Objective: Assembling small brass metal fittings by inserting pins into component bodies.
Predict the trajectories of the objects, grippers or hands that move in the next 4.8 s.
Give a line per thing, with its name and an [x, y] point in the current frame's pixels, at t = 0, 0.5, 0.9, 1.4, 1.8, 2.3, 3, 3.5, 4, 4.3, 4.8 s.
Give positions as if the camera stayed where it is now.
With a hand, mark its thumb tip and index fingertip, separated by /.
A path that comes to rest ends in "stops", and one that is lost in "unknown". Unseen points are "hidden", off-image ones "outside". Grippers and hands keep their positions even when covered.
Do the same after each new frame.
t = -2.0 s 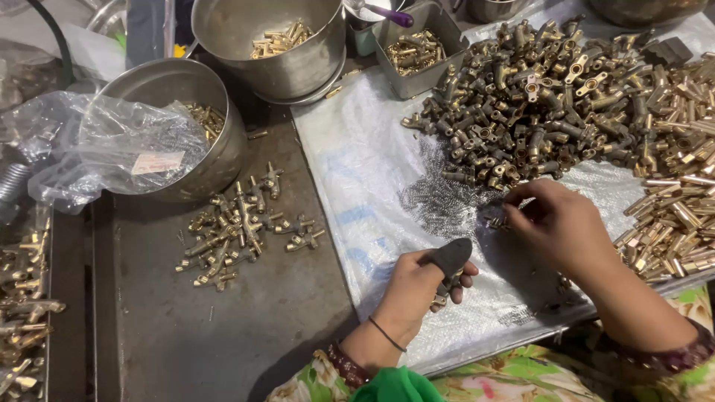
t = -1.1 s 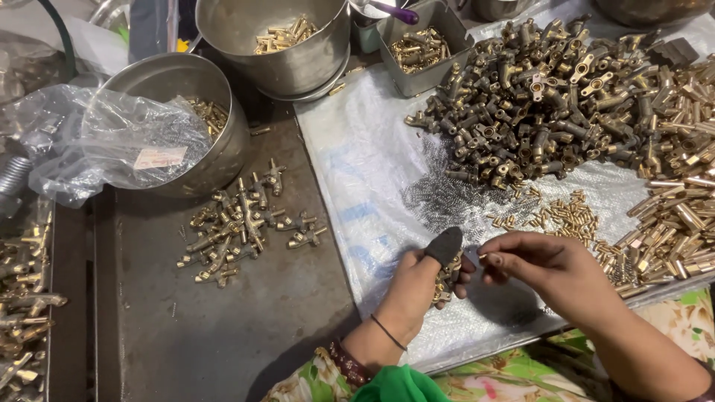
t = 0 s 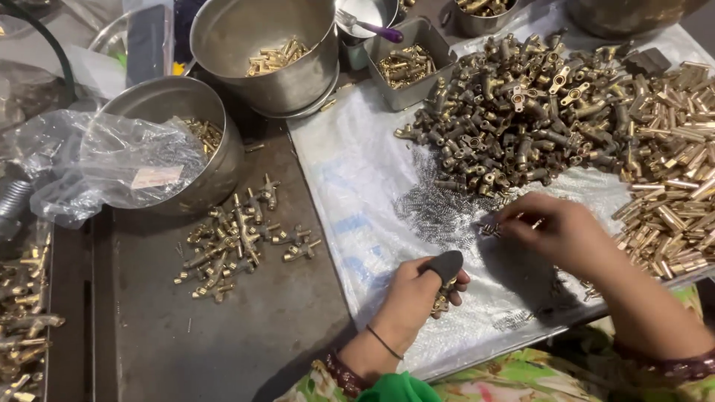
bunch of brass fittings: [442, 297] [437, 294] [430, 296] [432, 297] [402, 259] hidden hidden hidden hidden hidden hidden
brass valve body: hidden hidden hidden hidden hidden hidden [450, 246] [456, 243] [463, 183] [487, 234] [506, 241]
left hand: [454, 259]/[462, 281] [446, 254]/[457, 282] [434, 245]/[447, 272] [441, 248]/[450, 271] [400, 231]/[410, 228] [264, 235]/[238, 211] [458, 265]/[465, 239] [469, 257]/[469, 233] [472, 207]/[481, 175] [501, 253]/[511, 232] [511, 266]/[519, 250]
right hand: [508, 230]/[502, 219] [478, 228]/[488, 218] [463, 282]/[453, 268] [465, 291]/[459, 268] [538, 176]/[549, 148] [554, 173]/[574, 142] [570, 217]/[568, 203] [536, 229]/[519, 211] [528, 236]/[508, 219] [515, 212]/[505, 197] [531, 235]/[530, 223]

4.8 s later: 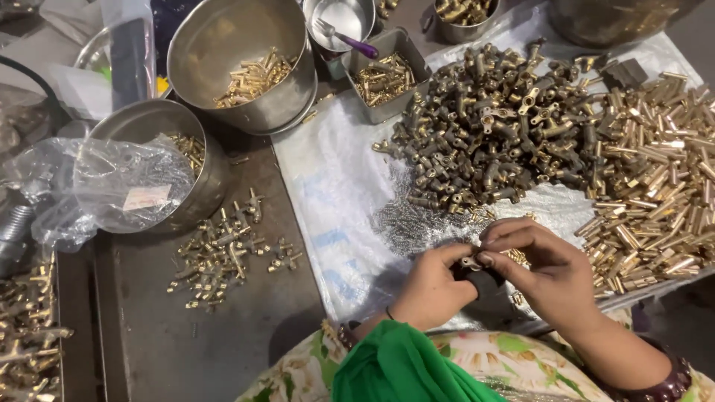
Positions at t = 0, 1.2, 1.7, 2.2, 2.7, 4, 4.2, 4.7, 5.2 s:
brass valve body: [471, 262] [455, 253] [465, 264] [473, 269] [441, 277] [445, 279] [450, 278] [440, 278] hidden
left hand: [474, 287]/[484, 271] [468, 273]/[478, 254] [459, 284]/[466, 253] [464, 292]/[470, 281] [452, 245]/[467, 268] [445, 247]/[452, 269] [455, 251]/[460, 274] [439, 251]/[459, 269] [445, 268]/[467, 253]
right hand: [489, 264]/[489, 253] [533, 218]/[531, 203] [490, 234]/[483, 230] [494, 247]/[487, 234] [547, 214]/[546, 198] [458, 277]/[457, 266] [467, 279]/[472, 268] [564, 185]/[570, 159] [497, 160]/[506, 143]

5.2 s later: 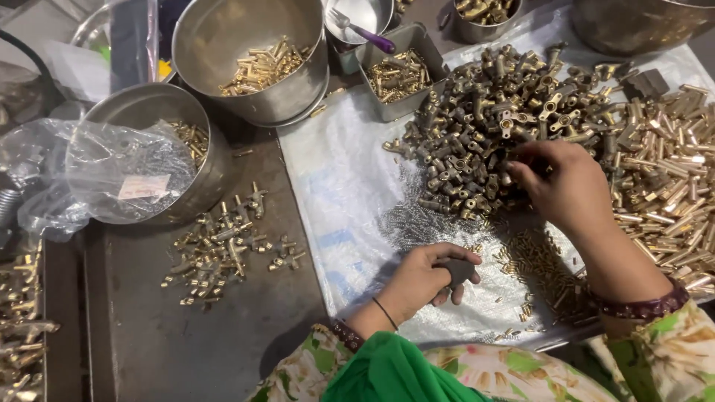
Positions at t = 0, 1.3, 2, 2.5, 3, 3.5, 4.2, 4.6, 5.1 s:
brass valve body: [508, 175] [462, 269] [460, 261] [461, 265] [457, 265] [449, 279] [447, 273] [442, 275] [442, 289]
left hand: [454, 276]/[477, 262] [456, 294]/[474, 267] [455, 285]/[483, 262] [459, 286]/[474, 265] [467, 289]/[472, 276] [459, 257]/[473, 272] [451, 241]/[464, 269] [445, 241]/[458, 258] [458, 262]/[473, 280]
right hand: [513, 167]/[523, 150] [483, 243]/[485, 218] [579, 209]/[576, 199] [489, 265]/[480, 253] [480, 267]/[465, 257] [485, 261]/[475, 240] [483, 266]/[474, 250] [466, 272]/[462, 257] [550, 206]/[555, 194]

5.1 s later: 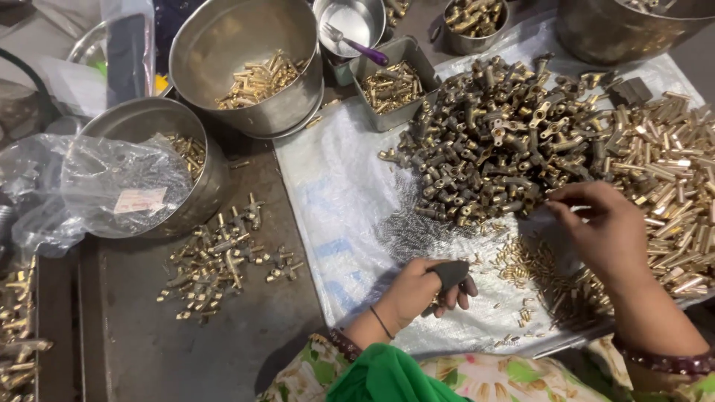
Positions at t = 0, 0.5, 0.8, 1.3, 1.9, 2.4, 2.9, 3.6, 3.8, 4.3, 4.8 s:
brass valve body: hidden [456, 266] [473, 267] [463, 272] [465, 261] [458, 271] [458, 275] [462, 268] [460, 268] [461, 273] [463, 277]
brass spindle rod: hidden hidden hidden hidden hidden hidden hidden hidden hidden [612, 227] [474, 267]
left hand: [457, 269]/[472, 287] [462, 295]/[475, 262] [462, 292]/[478, 269] [461, 295]/[474, 265] [450, 264]/[459, 254] [469, 289]/[481, 271] [457, 295]/[474, 273] [464, 286]/[478, 269] [472, 285]/[481, 272] [466, 292]/[479, 278] [469, 295]/[474, 278]
right hand: [545, 213]/[549, 200] [528, 236]/[530, 223] [499, 242]/[500, 226] [501, 263]/[494, 243] [502, 251]/[493, 235] [509, 258]/[492, 243] [489, 264]/[481, 246] [609, 225]/[616, 214] [612, 228]/[622, 219] [602, 237]/[616, 214] [487, 259]/[480, 255]

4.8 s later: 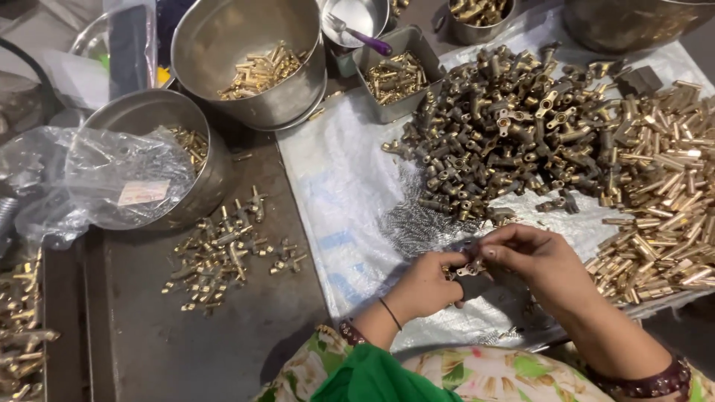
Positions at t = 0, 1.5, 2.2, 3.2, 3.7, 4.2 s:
brass valve body: [467, 269] [447, 267] [445, 269] [448, 293] [453, 295] hidden
brass valve body: hidden hidden hidden [558, 202] [463, 257] hidden
left hand: [473, 287]/[478, 270] [443, 246]/[462, 259] [444, 236]/[460, 250] [462, 266]/[470, 271] [470, 275]/[478, 256] [280, 245]/[281, 210]
right hand: [492, 250]/[484, 247] [478, 260]/[465, 240] [469, 262]/[469, 250] [562, 214]/[572, 187] [487, 263]/[487, 242] [500, 249]/[484, 230]

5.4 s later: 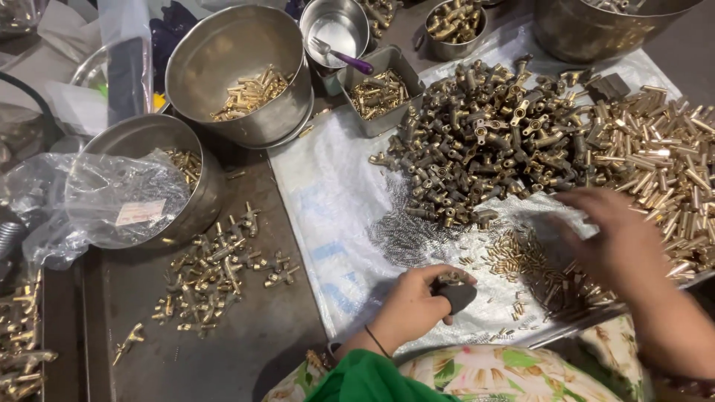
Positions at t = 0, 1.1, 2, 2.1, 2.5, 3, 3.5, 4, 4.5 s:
brass valve body: [452, 279] [466, 273] [441, 266] [442, 265] [441, 272] [450, 288] hidden hidden hidden
left hand: [450, 302]/[475, 282] [457, 297]/[473, 275] [436, 243]/[452, 266] [439, 242]/[454, 264] [432, 246]/[448, 259] [457, 268]/[463, 286] [455, 291]/[477, 272] [461, 291]/[474, 268] [462, 288]/[476, 269]
right hand: [553, 227]/[559, 199] [487, 249]/[482, 246] [462, 252]/[459, 236] [469, 248]/[466, 236] [457, 267]/[458, 255] [472, 233]/[475, 220] [508, 218]/[507, 204] [484, 243]/[479, 229] [500, 244]/[498, 232]

